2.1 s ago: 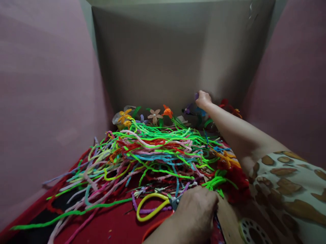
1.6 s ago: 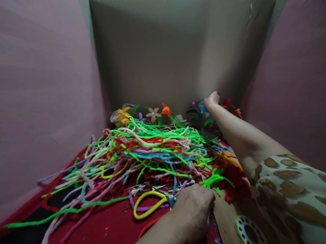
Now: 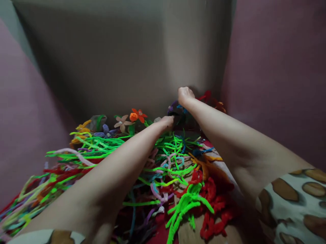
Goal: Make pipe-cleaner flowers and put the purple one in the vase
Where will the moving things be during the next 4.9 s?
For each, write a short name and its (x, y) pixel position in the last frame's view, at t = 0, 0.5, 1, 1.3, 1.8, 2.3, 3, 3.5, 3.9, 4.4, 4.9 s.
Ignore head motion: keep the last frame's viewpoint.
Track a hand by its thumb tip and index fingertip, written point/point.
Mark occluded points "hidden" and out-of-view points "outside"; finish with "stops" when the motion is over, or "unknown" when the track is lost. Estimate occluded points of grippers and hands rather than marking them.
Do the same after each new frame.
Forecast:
bunch of green pipe-cleaner pieces: (187, 205) (187, 205) (187, 205) (187, 205) (187, 205) (187, 205) (187, 205) (187, 205) (187, 205) (181, 213) (189, 211)
right hand: (176, 96)/(177, 95) (180, 96)/(179, 94) (181, 98)/(177, 92) (178, 100)/(175, 89) (175, 98)/(173, 83) (194, 81)/(192, 75) (206, 167)/(200, 156) (211, 181)/(198, 168) (208, 187)/(194, 175) (194, 207)/(184, 213) (209, 206)/(193, 210)

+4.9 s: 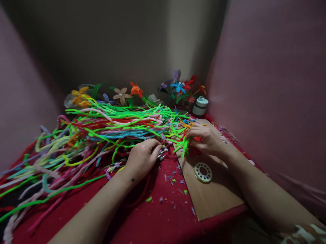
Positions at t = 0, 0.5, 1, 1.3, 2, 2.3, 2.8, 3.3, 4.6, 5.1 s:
yellow and red scissors: (145, 176) (145, 176) (145, 176) (145, 176) (135, 183) (133, 185) (139, 197) (145, 189) stops
thin flower stem with stamens: hidden hidden hidden hidden hidden hidden hidden (160, 141) (163, 147) (164, 148)
bunch of green pipe-cleaner pieces: (183, 145) (186, 148) (190, 150) (188, 150) (186, 154) stops
left hand: (160, 146)/(162, 150) (153, 139)/(152, 144) (154, 141)/(153, 145) (146, 137)/(147, 139) (131, 159)/(135, 160) (128, 161)/(133, 163) (130, 156)/(131, 161) (159, 147)/(159, 149) (163, 144)/(162, 150) (164, 145)/(163, 148)
right hand: (194, 140)/(186, 142) (195, 139)/(186, 139) (196, 140)/(189, 143) (193, 139)/(187, 140) (150, 180)/(145, 180) (142, 183)/(143, 181) (151, 192)/(149, 192) (163, 142)/(157, 139) (161, 151)/(163, 156) (162, 152)/(165, 156)

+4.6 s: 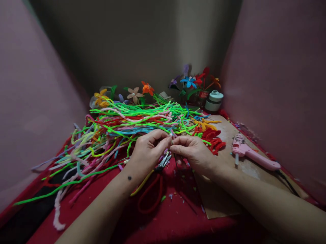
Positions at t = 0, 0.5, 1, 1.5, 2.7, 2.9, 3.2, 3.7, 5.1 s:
yellow and red scissors: (154, 179) (154, 179) (154, 179) (154, 179) hidden hidden (161, 162) (163, 161) (159, 162)
thin flower stem with stamens: (172, 143) (172, 144) (176, 147) (173, 146) (183, 146) (183, 144) (183, 145) (182, 147) (185, 150)
left hand: (171, 140)/(171, 146) (172, 141)/(171, 144) (179, 142)/(179, 144) (179, 144)/(183, 149) unknown
right hand: (169, 147)/(171, 152) (170, 148)/(173, 152) (177, 136)/(178, 141) (187, 132)/(183, 132) (185, 141)/(186, 138) (186, 139)/(188, 137) (186, 141)/(188, 139) (184, 143)/(188, 141) (185, 148)/(186, 145)

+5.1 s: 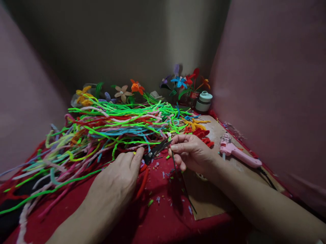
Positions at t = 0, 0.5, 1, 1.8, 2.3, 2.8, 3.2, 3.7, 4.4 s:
yellow and red scissors: (145, 165) (144, 167) (146, 166) (147, 166) (140, 166) (142, 176) (127, 170) stops
thin flower stem with stamens: (172, 152) (171, 154) (171, 154) (170, 154) (170, 153) (171, 153) (169, 149) (173, 140) (173, 141)
left hand: (131, 171)/(142, 151) (127, 174)/(145, 154) (128, 170)/(143, 151) (132, 172)/(143, 156) (125, 175)/(137, 156) (139, 178)/(145, 170) (174, 153)/(173, 152) (169, 150)/(173, 151) (174, 151)/(178, 157)
right hand: (172, 150)/(173, 146) (170, 153)/(173, 149) (171, 153)/(173, 149) (170, 151)/(172, 148) (171, 151)/(172, 146) (175, 140)/(177, 139) (175, 136)/(177, 136) (180, 133)/(181, 136) (180, 133)/(174, 134)

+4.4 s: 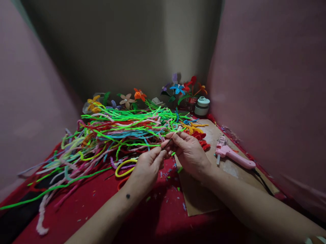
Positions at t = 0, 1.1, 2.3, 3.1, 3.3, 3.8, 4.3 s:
thin flower stem with stamens: (168, 142) (166, 142) (155, 142) (160, 149) (163, 152) (155, 145) (158, 147)
green pipe-cleaner petal: hidden hidden (169, 152) (174, 145) (178, 147) (165, 138) (163, 141)
white perforated tape roll: (195, 174) (195, 174) (195, 174) (193, 171) (193, 171) (198, 172) (194, 162)
left hand: (169, 151)/(173, 157) (172, 145)/(174, 149) (162, 146)/(161, 150) (169, 155)/(163, 160) (173, 159)/(166, 163) (164, 150)/(162, 154) (167, 152)/(161, 156)
right hand: (173, 135)/(169, 136) (171, 134)/(167, 137) (176, 145)/(165, 148) (194, 152)/(187, 140) (188, 148)/(187, 133) (198, 177)/(188, 156) (196, 171)/(190, 148)

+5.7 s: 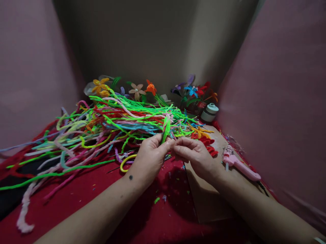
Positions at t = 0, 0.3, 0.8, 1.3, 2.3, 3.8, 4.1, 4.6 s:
thin flower stem with stamens: (162, 139) (174, 137) (169, 132) (168, 133) (197, 167) (189, 152) (182, 150) (173, 142)
green pipe-cleaner petal: (167, 130) (173, 127) (173, 127) (172, 129) (204, 161) (201, 150) (200, 150) (189, 141)
white perforated tape roll: hidden hidden (198, 149) (210, 166) (210, 178) (220, 184) (216, 182) (216, 185)
left hand: (179, 139)/(174, 147) (180, 140)/(174, 149) (176, 139)/(168, 145) (176, 141)/(168, 145) (200, 175)/(209, 175) (201, 165)/(196, 170) (196, 161)/(189, 167) (187, 151)/(180, 152)
right hand: (176, 148)/(174, 152) (182, 144)/(182, 148) (192, 139)/(191, 143) (202, 165)/(197, 162) (208, 175)/(203, 157) (209, 158)/(202, 155) (213, 159)/(208, 158) (235, 163)/(236, 148)

